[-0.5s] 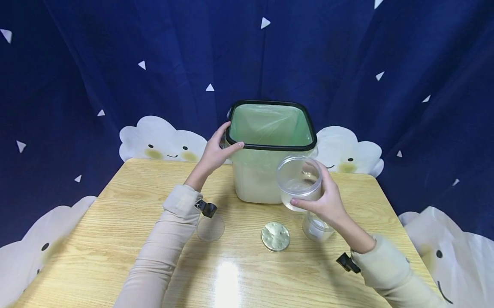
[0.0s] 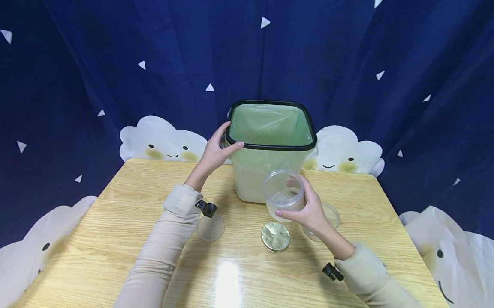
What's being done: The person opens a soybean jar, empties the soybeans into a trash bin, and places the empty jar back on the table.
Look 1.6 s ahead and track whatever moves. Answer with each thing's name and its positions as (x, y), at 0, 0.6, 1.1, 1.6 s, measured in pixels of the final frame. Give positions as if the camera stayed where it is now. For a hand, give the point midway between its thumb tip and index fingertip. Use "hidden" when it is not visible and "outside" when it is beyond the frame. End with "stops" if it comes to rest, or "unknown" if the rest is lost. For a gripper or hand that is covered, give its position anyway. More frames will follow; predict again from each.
clear plastic jar: (284, 196) (262, 213) (246, 224) (242, 229)
right hand: (285, 193) (264, 211) (249, 221) (244, 227)

